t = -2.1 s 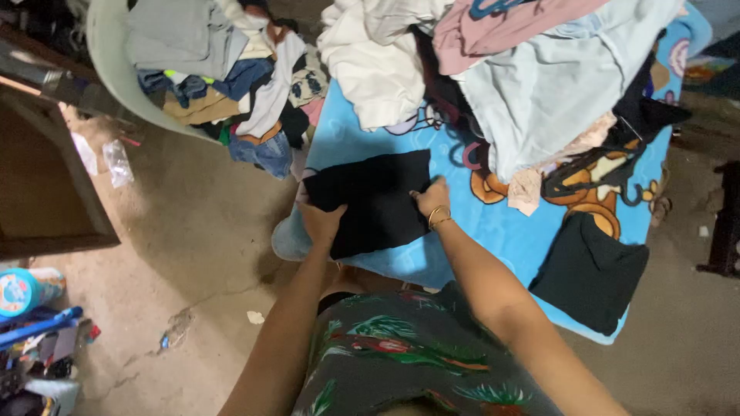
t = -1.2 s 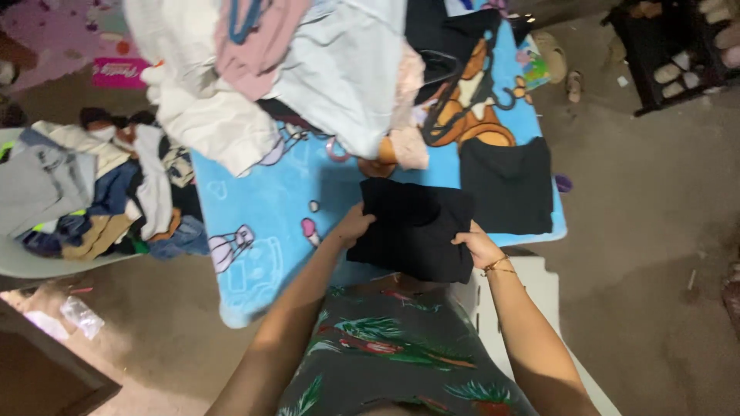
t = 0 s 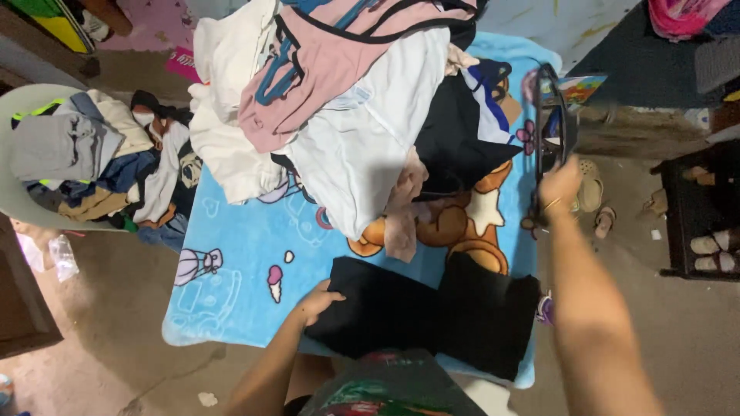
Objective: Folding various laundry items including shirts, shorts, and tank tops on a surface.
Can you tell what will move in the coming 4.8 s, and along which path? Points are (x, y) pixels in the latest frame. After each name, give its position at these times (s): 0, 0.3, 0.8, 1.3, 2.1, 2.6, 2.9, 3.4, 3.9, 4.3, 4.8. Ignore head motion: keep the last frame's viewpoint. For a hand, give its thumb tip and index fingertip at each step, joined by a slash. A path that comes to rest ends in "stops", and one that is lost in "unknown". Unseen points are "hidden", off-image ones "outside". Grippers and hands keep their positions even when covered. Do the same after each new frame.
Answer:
folded black garment: (376, 310) (373, 307) (380, 301) (405, 286) (510, 215) (503, 211) (489, 208) (437, 237) stops
black clothes hangers: (548, 133) (514, 70) (501, 83) stops
white shorts: (235, 153) (235, 153) (235, 153) (235, 153) (235, 153) (235, 153) (235, 153) (244, 131) (244, 170) (210, 239) (246, 258)
left hand: (343, 295)/(349, 282) (342, 294)/(348, 283) (346, 293)/(351, 285) (374, 286)/(380, 265) (479, 192)/(480, 177) (460, 199)/(442, 180) (374, 209)/(372, 213) (263, 176)/(257, 152) (216, 180)/(233, 171) (182, 219)/(192, 188) (231, 225)/(239, 211)
right hand: (556, 160)/(563, 161) (530, 81)/(546, 72) (528, 107)/(560, 91) (453, 290)/(453, 279) (587, 211)/(565, 201) (548, 223)/(573, 200) (506, 223)/(517, 200) (466, 256)/(465, 248) (308, 249)/(301, 235) (224, 266)/(217, 211) (259, 230)/(264, 210)

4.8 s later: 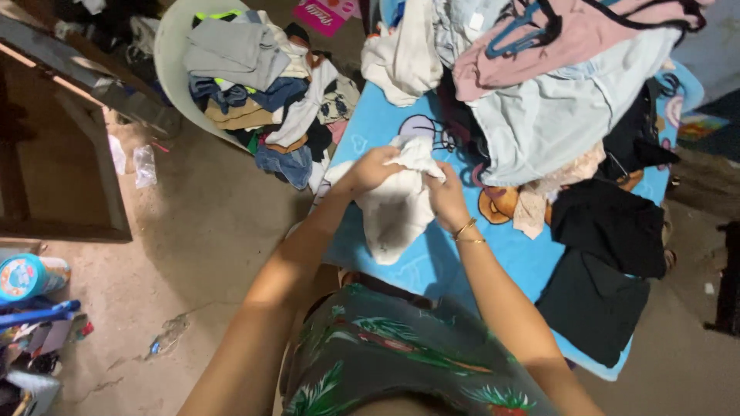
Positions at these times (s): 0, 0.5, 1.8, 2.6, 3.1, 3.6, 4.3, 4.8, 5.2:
white shorts: (395, 202) (442, 203) (380, 97) (349, 160) (443, 116) (402, 145) (401, 143) (401, 153) (404, 157)
left hand: (404, 166)/(406, 158) (448, 175)/(454, 137) (317, 58)/(310, 46) (384, 59)/(379, 59) (385, 174)/(384, 142) (332, 109)/(318, 90) (306, 91)/(307, 73) (291, 116)/(298, 99) (292, 120)/(297, 97)
right hand: (422, 179)/(427, 163) (443, 173)/(448, 151) (495, 46)/(488, 56) (400, 64)/(391, 41) (472, 78)/(466, 48) (512, 97)/(510, 80) (507, 86)/(505, 73) (508, 102)/(496, 103) (504, 113)/(501, 100)

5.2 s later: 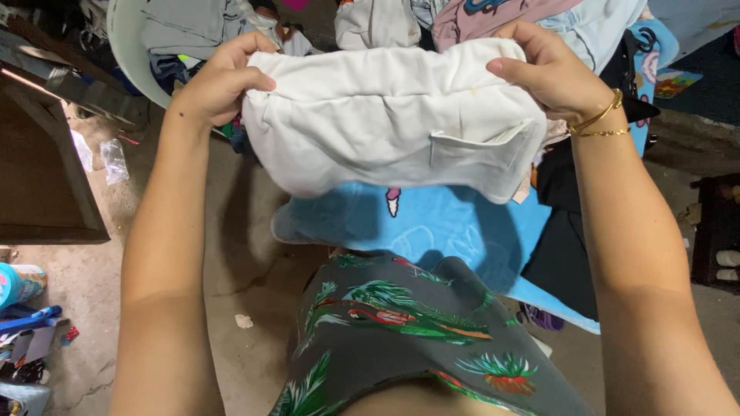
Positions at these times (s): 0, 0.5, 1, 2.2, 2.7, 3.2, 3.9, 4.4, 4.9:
white shorts: (393, 118) (385, 138) (381, 147) (381, 151) (383, 151) (386, 160) (376, 129) (385, 99) hidden
left hand: (273, 86)/(277, 60) (278, 107)/(300, 97) (324, 99)/(317, 84) (368, 231)/(378, 188) (370, 228)/(381, 187) (342, 105)/(326, 86) (328, 83)/(326, 78) (379, 97)/(378, 82) (335, 143)/(337, 141)
right hand: (492, 65)/(489, 53) (481, 106)/(463, 85) (449, 103)/(443, 74) (421, 168)/(413, 145) (422, 166)/(411, 149) (434, 109)/(430, 90) (423, 113)/(407, 104) (407, 97)/(403, 69) outside

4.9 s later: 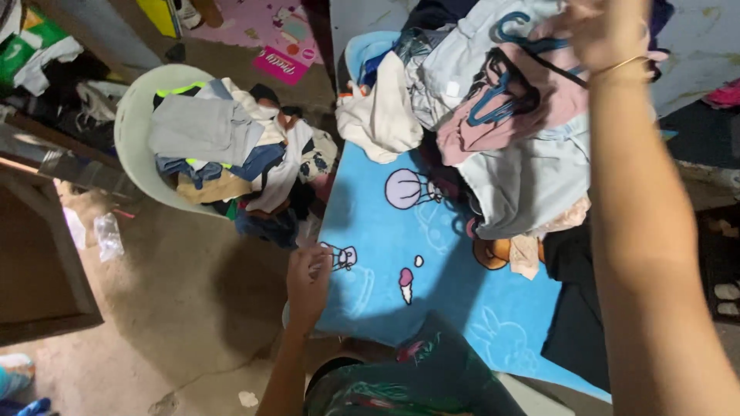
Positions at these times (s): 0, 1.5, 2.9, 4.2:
white tank top with orange trim: (379, 113) (396, 284) (405, 278) (433, 209)
left hand: (325, 256)/(326, 251) (324, 236)/(325, 230) (310, 302)/(303, 301) (307, 190)/(314, 176)
right hand: (571, 0)/(573, 1) (475, 316)/(474, 309) (470, 315)/(475, 318) (594, 235)/(600, 233)

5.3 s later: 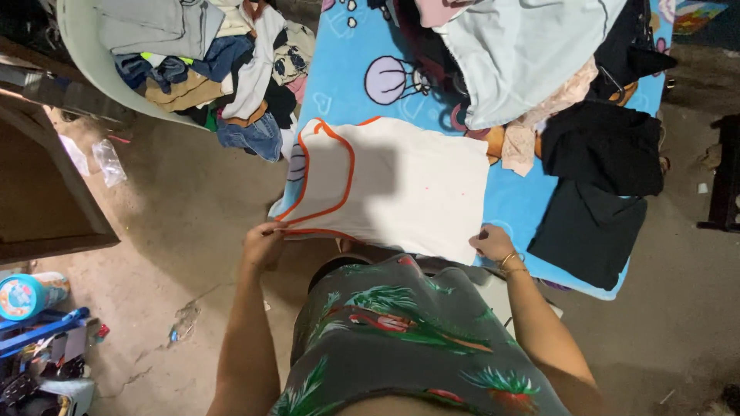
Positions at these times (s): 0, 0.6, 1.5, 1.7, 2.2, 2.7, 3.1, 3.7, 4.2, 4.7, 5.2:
white tank top with orange trim: (387, 188) (391, 195) (397, 197) (395, 198) (398, 197) (437, 90) (409, 175) (408, 177) (408, 171) (410, 170) (408, 181)
left hand: (283, 230)/(288, 225) (321, 124)/(313, 120) (309, 134)/(305, 135) (304, 132)/(301, 132) (298, 123)/(300, 130) (271, 46)/(276, 49) (292, 185)/(297, 189) (305, 187)/(302, 187) (304, 176)/(296, 176) (345, 101)/(339, 87) (334, 120)/(333, 122)
right hand: (469, 239)/(476, 240) (481, 168)/(489, 166) (487, 162)/(491, 162) (503, 166)/(507, 161) (508, 181)/(502, 180) (584, 150)/(586, 148) (487, 242)/(486, 240) (479, 226)/(482, 237) (491, 217)/(498, 223) (508, 162)/(508, 150) (506, 183)/(506, 176)

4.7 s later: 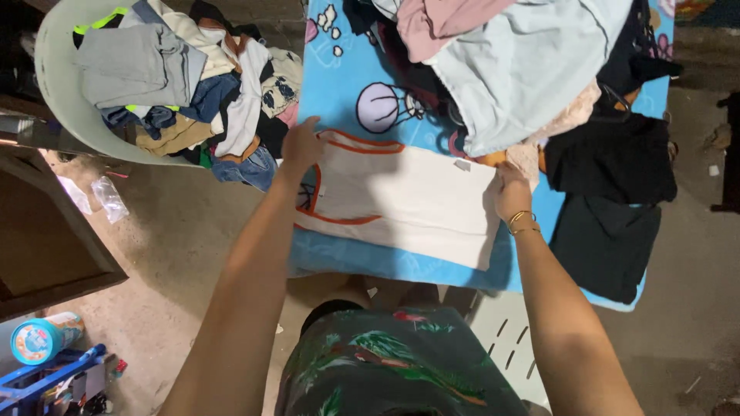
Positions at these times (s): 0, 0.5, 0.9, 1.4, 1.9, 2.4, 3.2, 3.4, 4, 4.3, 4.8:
white tank top with orange trim: (401, 196) (400, 208) (398, 205) (397, 208) (396, 208) (393, 205) (367, 203) (369, 201) (381, 198) (376, 200) (362, 190)
left hand: (326, 134)/(318, 120) (317, 152)/(316, 154) (315, 167)/(310, 158) (303, 213)/(300, 198) (300, 195)/(295, 187) (268, 196)/(262, 188) (375, 203)/(379, 200) (378, 204)/(381, 200) (419, 192)/(405, 188) (415, 194)/(405, 177) (392, 175)/(393, 177)
right hand: (503, 178)/(501, 165) (502, 201)/(502, 194) (488, 217)/(495, 214) (479, 238)/(488, 230) (481, 234)/(488, 230) (471, 230)/(478, 225) (387, 228)/(412, 187) (419, 219)/(420, 205) (441, 213)/(444, 206) (439, 216)/(445, 210) (392, 207)/(409, 178)

